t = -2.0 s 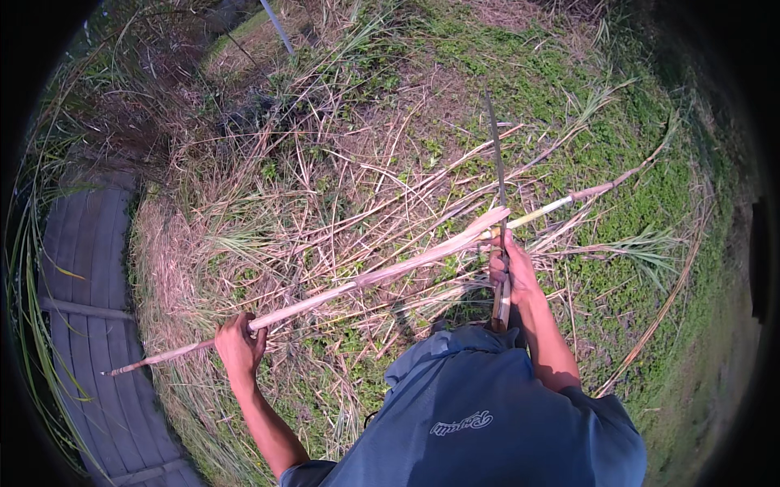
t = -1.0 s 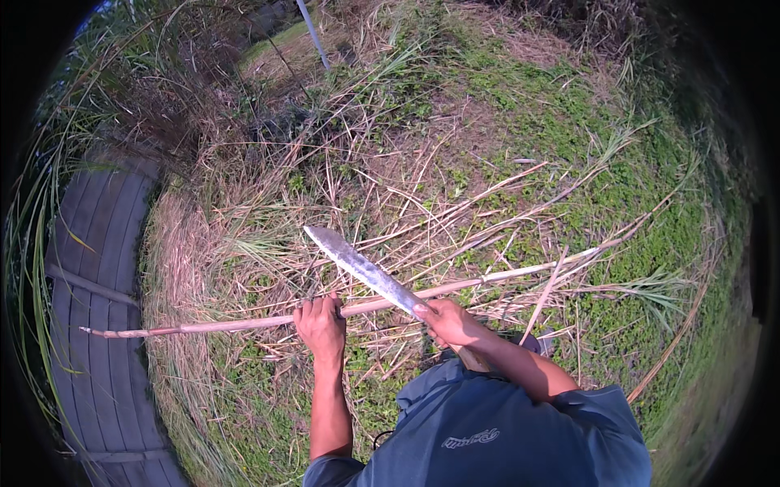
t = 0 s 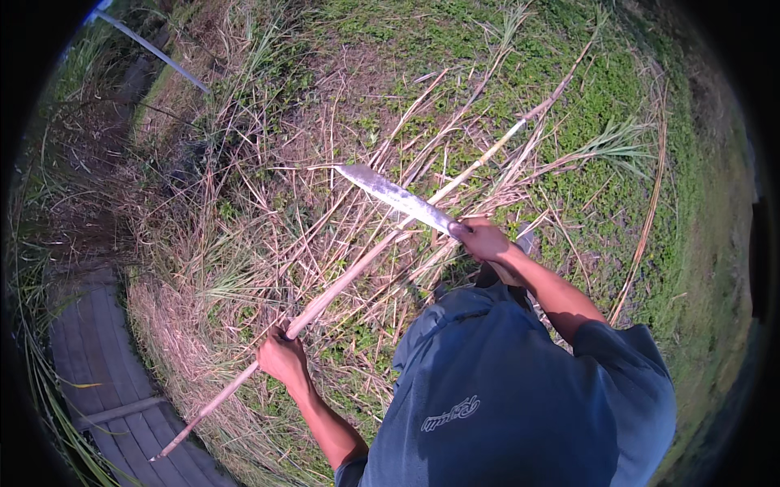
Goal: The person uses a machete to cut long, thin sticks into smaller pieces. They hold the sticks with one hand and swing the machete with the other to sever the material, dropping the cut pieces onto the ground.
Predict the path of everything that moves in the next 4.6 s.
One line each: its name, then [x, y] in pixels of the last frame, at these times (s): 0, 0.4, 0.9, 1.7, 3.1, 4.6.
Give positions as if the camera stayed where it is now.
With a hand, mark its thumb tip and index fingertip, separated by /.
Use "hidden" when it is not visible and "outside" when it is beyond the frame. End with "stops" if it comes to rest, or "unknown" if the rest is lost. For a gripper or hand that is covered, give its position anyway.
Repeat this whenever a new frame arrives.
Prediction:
machete with wooden handle: [417, 209] [479, 168] [455, 221] [468, 177] [469, 188] [505, 162]
long cane stalk: [384, 243] [437, 250] [427, 255] [435, 254] [440, 256] [451, 217]
left hand: [290, 328]/[284, 331] [359, 375]/[346, 387] [368, 379]/[365, 386] [366, 340]/[351, 346] [384, 343]/[371, 349] [343, 382]/[341, 380]
right hand: [451, 225]/[461, 240] [494, 189]/[499, 198] [481, 239]/[485, 242] [487, 196]/[497, 201] [492, 207]/[501, 214] [480, 175]/[485, 184]

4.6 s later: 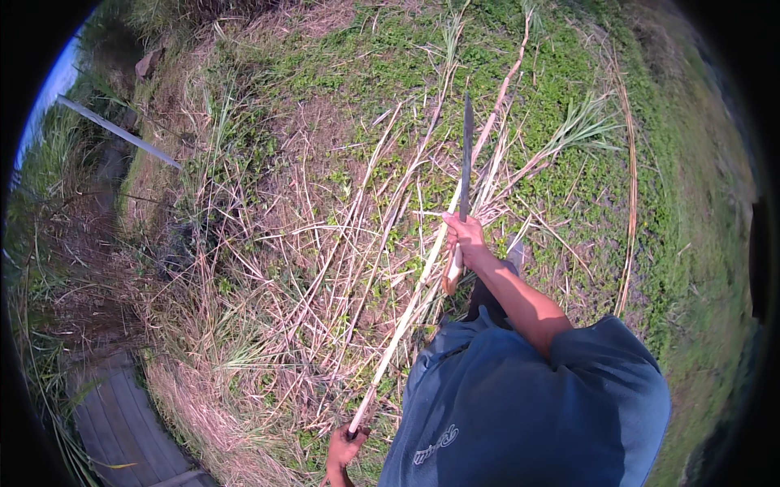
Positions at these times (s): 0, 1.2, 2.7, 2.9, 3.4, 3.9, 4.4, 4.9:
machete with wooden handle: [464, 195] [522, 226] [571, 302] [596, 356] [569, 364] [573, 356] [562, 335] [571, 320]
long cane stalk: [433, 256] [419, 263] [427, 268] stops
cane top with long green leaves: hidden hidden [465, 252] [465, 252] [467, 245] [472, 237] [437, 204] [475, 279]
left hand: [364, 434]/[362, 433] [365, 333]/[373, 329] [426, 361]/[426, 364] [440, 291]/[439, 291] [441, 284]/[437, 283] [453, 289]/[447, 295] [371, 285]/[368, 300] [485, 343]/[481, 338]
right hand: [444, 215]/[451, 222] [529, 256]/[530, 250] [575, 329]/[581, 327] [598, 379]/[603, 382] [573, 390]/[577, 391] [575, 382]/[578, 386] [567, 372]/[570, 371] [581, 360]/[587, 356]

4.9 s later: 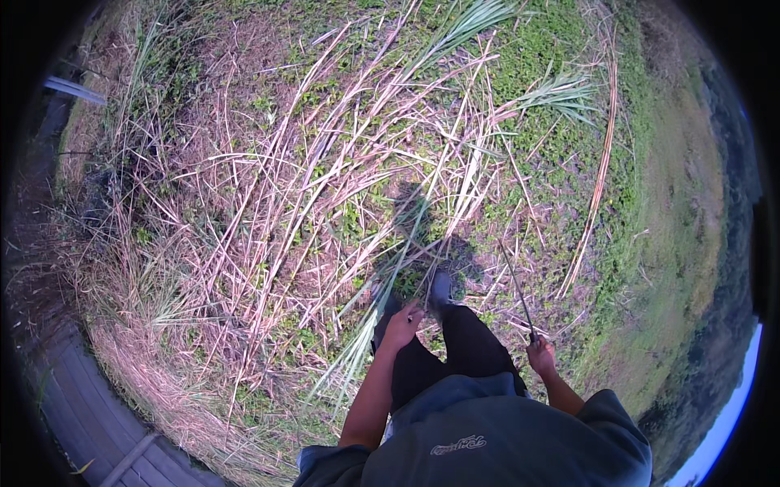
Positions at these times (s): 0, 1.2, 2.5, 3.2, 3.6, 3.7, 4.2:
machete with wooden handle: [522, 298] [438, 237] [385, 171] [399, 142] [406, 129] [430, 148] hidden
cane top with long green leaves: [412, 237] [435, 226] stops
left hand: [418, 316]/[413, 308] [380, 411]/[386, 413] [385, 406]/[391, 407] [394, 418]/[398, 420] [390, 406]/[393, 408] [389, 402]/[392, 405] [384, 357]/[388, 361]
right hand: [527, 346]/[534, 340] [453, 256]/[462, 251] [409, 197]/[421, 192] [268, 86]/[283, 75] [410, 143]/[414, 143] [443, 166]/[446, 164] [337, 10]/[343, 7]

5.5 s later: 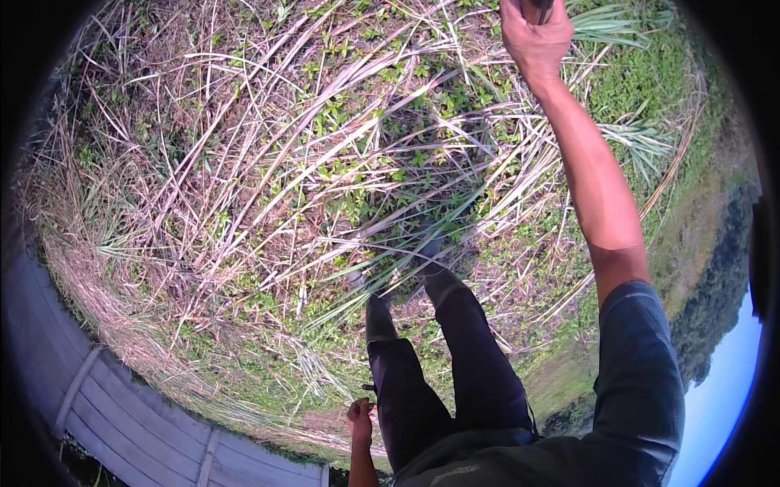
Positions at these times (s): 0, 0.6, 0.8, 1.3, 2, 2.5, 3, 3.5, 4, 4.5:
machete with wooden handle: [537, 6] [509, 130] [545, 197] [549, 215] [545, 216] [595, 228] hidden hidden hidden hidden
long cane stalk: [323, 161] [323, 161] [334, 182] [340, 189] [338, 193] [291, 296] [316, 390] [350, 479] outside outside
left hand: [365, 403]/[368, 402] [334, 298]/[335, 297] [312, 211]/[304, 203] [327, 197]/[321, 198] [339, 186]/[337, 186] [322, 257]/[319, 254] [361, 461]/[342, 442] outside outside outside
right hand: [501, 44]/[512, 41] [536, 204]/[543, 200] [563, 268]/[570, 266] [559, 287]/[565, 284] [552, 227]/[561, 225] [552, 297]/[554, 291] [674, 465]/[683, 441] unknown

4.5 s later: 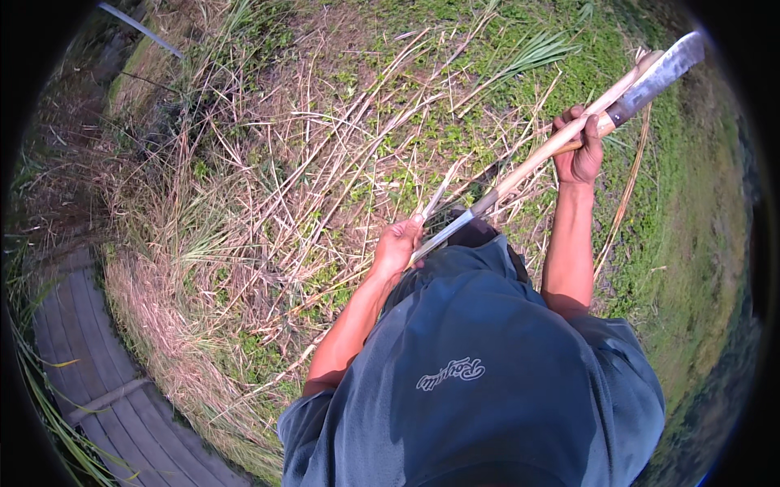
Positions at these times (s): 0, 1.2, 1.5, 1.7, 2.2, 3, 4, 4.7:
machete with wooden handle: [631, 100] [567, 96] [566, 92] [571, 89] [559, 65] [615, 97] [591, 114] [537, 132]
long cane stalk: [441, 237] [419, 208] [410, 210] [417, 218] [410, 205] [466, 200] [490, 172] [443, 138]
left hand: [413, 213]/[418, 234] [399, 229]/[395, 224] [396, 238]/[397, 235] [407, 270]/[406, 266] [387, 239]/[377, 240] [463, 219]/[454, 188] [491, 168]/[478, 191] [449, 134]/[442, 139]
right hand: [595, 117]/[579, 109] [542, 88]/[534, 91] [532, 82]/[526, 89] [533, 76]/[529, 82] [533, 85]/[527, 89] [556, 111]/[565, 117] [544, 131]/[542, 122] [500, 177]/[508, 172]

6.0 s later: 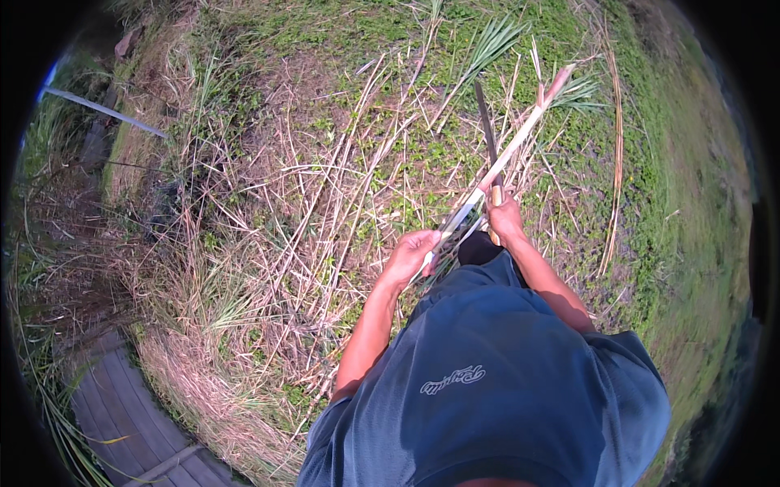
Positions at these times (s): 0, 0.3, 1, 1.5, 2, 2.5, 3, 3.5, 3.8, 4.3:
machete with wooden handle: [491, 158] [519, 145] [587, 93] [587, 65] [565, 64] [550, 61] [542, 56] [550, 56] [532, 55] [569, 43]
long cane stalk: [448, 229] [444, 237] [436, 215] [467, 197] [488, 152] [462, 173] [466, 169] [473, 153] [489, 128] [494, 151]
left hand: [437, 232]/[444, 246] [418, 227]/[425, 241] [415, 232]/[407, 243] [457, 191]/[446, 173] [495, 145]/[491, 146] [359, 175]/[362, 178] [483, 187]/[476, 188] [460, 226]/[449, 190] [493, 111]/[492, 113] [494, 136]/[504, 157]
right hand: [486, 204]/[487, 198] [510, 191]/[519, 185] [558, 115]/[551, 112] [545, 83]/[551, 84] [536, 81]/[538, 81] [526, 80]/[523, 75] [520, 73]/[519, 70] [528, 70]/[521, 66] [520, 80]/[509, 76] [544, 62]/[544, 60]

